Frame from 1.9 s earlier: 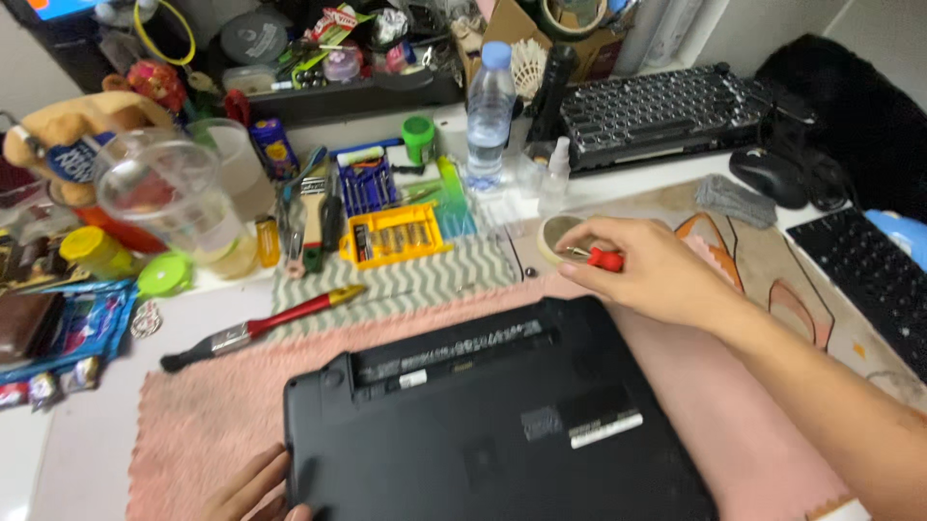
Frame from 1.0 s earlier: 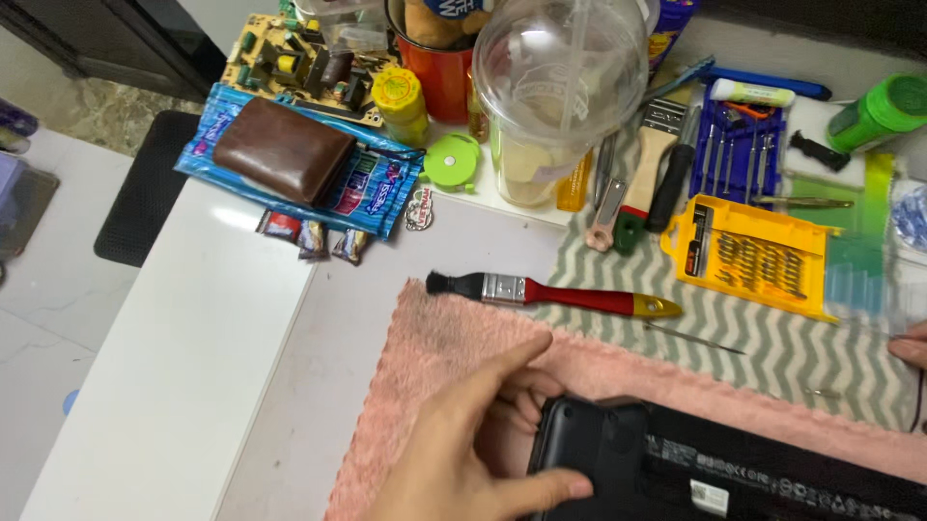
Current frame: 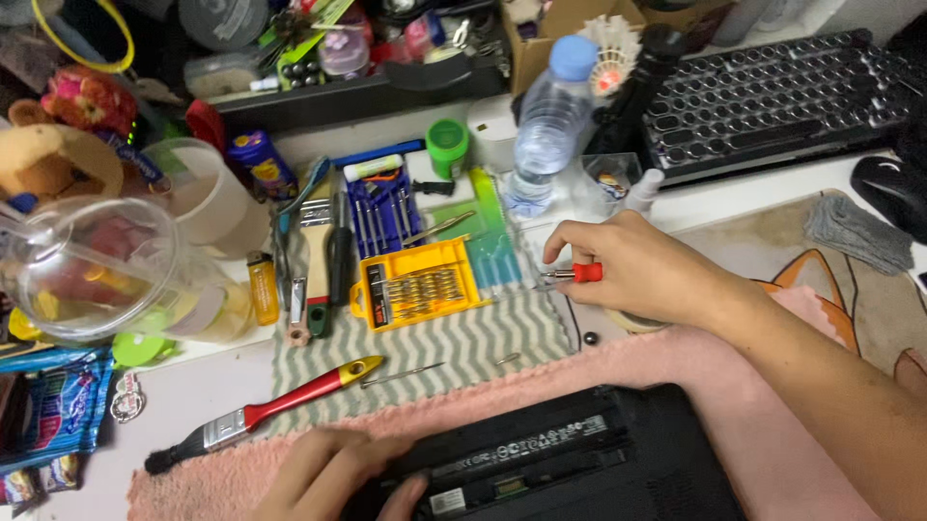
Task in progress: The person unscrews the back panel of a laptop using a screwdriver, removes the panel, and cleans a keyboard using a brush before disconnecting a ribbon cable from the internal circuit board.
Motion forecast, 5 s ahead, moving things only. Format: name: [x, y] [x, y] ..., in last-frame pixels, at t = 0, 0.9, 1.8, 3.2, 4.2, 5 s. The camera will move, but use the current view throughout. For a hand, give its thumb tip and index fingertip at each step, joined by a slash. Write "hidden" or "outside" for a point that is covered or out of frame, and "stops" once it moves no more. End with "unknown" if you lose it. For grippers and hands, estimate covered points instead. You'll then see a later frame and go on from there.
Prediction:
red and black screwdriver: [579, 272] [572, 280] [610, 259] [560, 261] [591, 263] [568, 275]
left hand: [422, 473]/[404, 444] [530, 297]/[524, 290] [530, 272]/[545, 286] [555, 306]/[612, 336] [544, 301]/[575, 349] [529, 300]/[583, 336]
right hand: [562, 290]/[553, 270] [565, 294]/[555, 283] [577, 278]/[569, 259] [548, 293]/[568, 273] [576, 276]/[552, 263] [577, 283]/[556, 274]

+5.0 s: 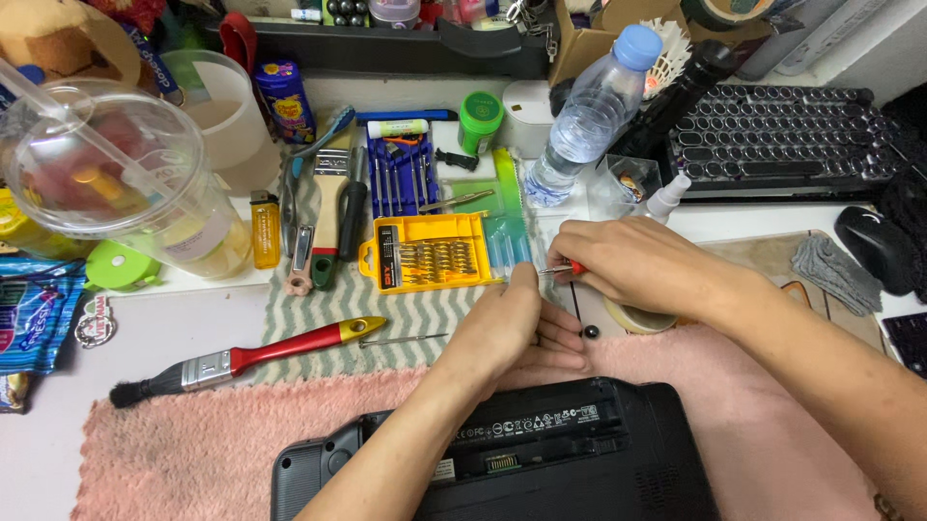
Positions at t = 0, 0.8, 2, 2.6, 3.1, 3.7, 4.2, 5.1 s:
red and black screwdriver: [574, 268] [586, 255] [795, 423] [794, 447] [762, 412] [773, 422] [749, 417] [716, 372]
left hand: [539, 283]/[584, 327] [548, 277]/[570, 303] [688, 405]/[692, 407] [709, 437]/[718, 438] [685, 411]/[695, 411] [678, 413]/[692, 406] [677, 415]/[691, 406] [644, 410]/[681, 399]
right hand: [582, 276]/[562, 265] [560, 269]/[567, 258] [781, 440]/[750, 388] [795, 464]/[768, 439] [770, 430]/[744, 401] [774, 436]/[740, 410] [747, 430]/[725, 406] [717, 407]/[675, 391]

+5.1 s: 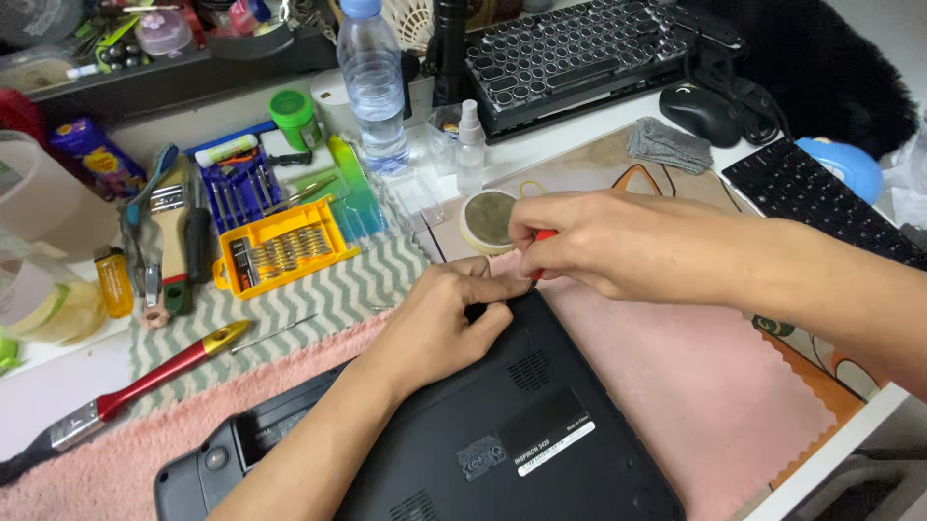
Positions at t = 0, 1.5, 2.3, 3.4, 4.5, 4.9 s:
red and black screwdriver: [542, 246] [558, 241] [544, 271] hidden hidden hidden
left hand: [503, 306]/[535, 285] [456, 243]/[466, 233] [440, 219]/[449, 257] [475, 249]/[468, 241] [482, 263]/[479, 250] [485, 263]/[485, 252]
right hand: [554, 276]/[515, 276] [530, 266]/[540, 227] [519, 253]/[542, 251] [532, 270]/[526, 255] [510, 278]/[543, 254] [526, 270]/[520, 240]

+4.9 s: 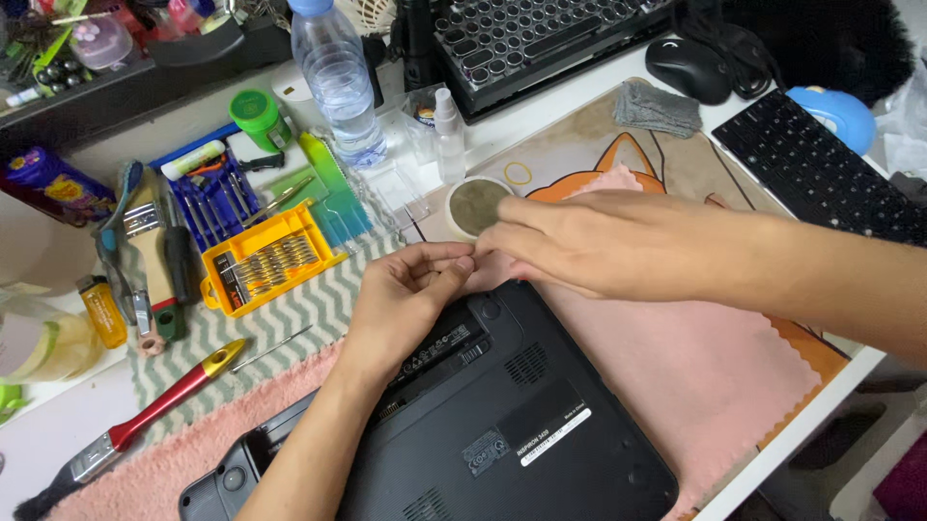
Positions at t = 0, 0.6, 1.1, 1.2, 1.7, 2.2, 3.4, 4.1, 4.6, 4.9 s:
right hand: [513, 281]/[505, 247] [531, 277]/[532, 262] [521, 288]/[530, 260] [519, 291]/[515, 245] [526, 272]/[525, 230] [537, 255]/[554, 230] [538, 251]/[544, 224] [535, 254]/[543, 232] [517, 259]/[530, 234] [531, 276]/[519, 262]

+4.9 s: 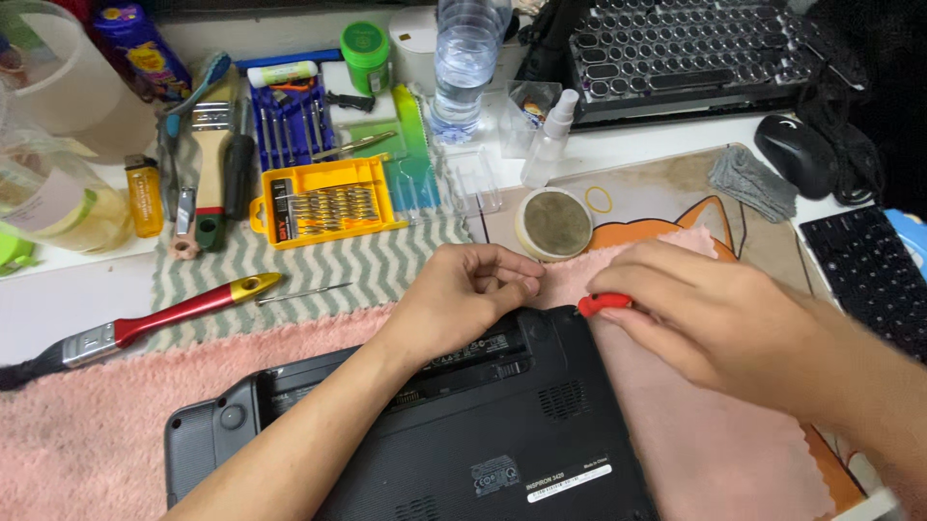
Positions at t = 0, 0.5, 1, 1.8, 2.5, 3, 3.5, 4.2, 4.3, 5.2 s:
red and black screwdriver: [605, 302] [602, 297] [722, 314] outside outside outside outside outside outside outside
left hand: [530, 288]/[542, 279] [535, 289]/[545, 282] [567, 298]/[575, 281] outside outside outside/[646, 520] outside [610, 495]/[649, 466] [584, 467]/[610, 433] [586, 429]/[594, 380]
right hand: [612, 320]/[603, 301] [600, 313]/[652, 313] [694, 340]/[690, 316] outside outside outside outside outside outside outside

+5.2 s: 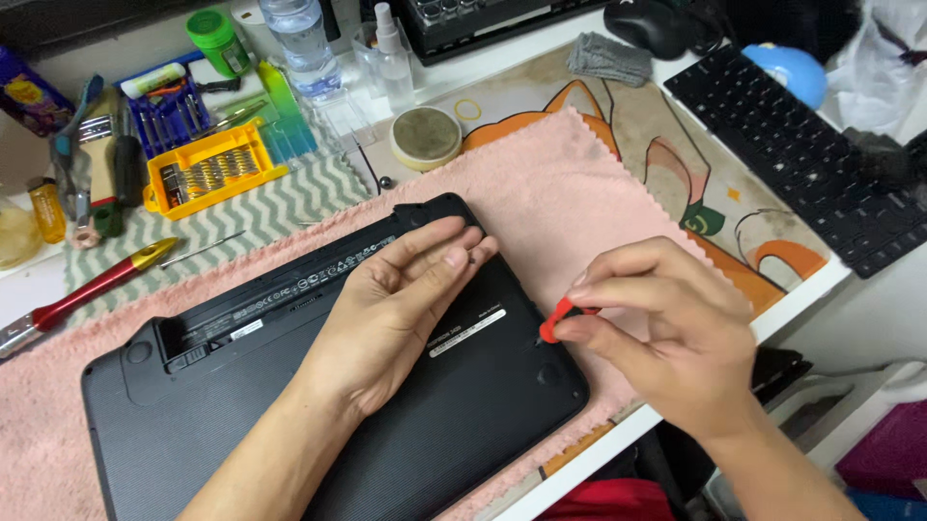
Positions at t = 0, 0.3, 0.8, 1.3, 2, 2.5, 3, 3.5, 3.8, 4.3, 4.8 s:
left hand: [455, 263]/[462, 228] [439, 245]/[445, 224] [424, 235]/[444, 214] [417, 260]/[466, 214] [452, 257]/[476, 215] [473, 264]/[487, 243] [491, 275]/[507, 294] [490, 281]/[508, 257] [476, 271]/[493, 250] [493, 294]/[481, 255] [480, 276]/[491, 247]
right hand: [556, 325]/[579, 296] [551, 326]/[557, 298] [548, 316]/[555, 279] [568, 320]/[543, 270] [541, 325]/[570, 282] [550, 326]/[546, 281] [568, 316]/[552, 269] [546, 311]/[562, 271] [557, 316]/[557, 281] [538, 335]/[554, 297] [563, 321]/[538, 287]

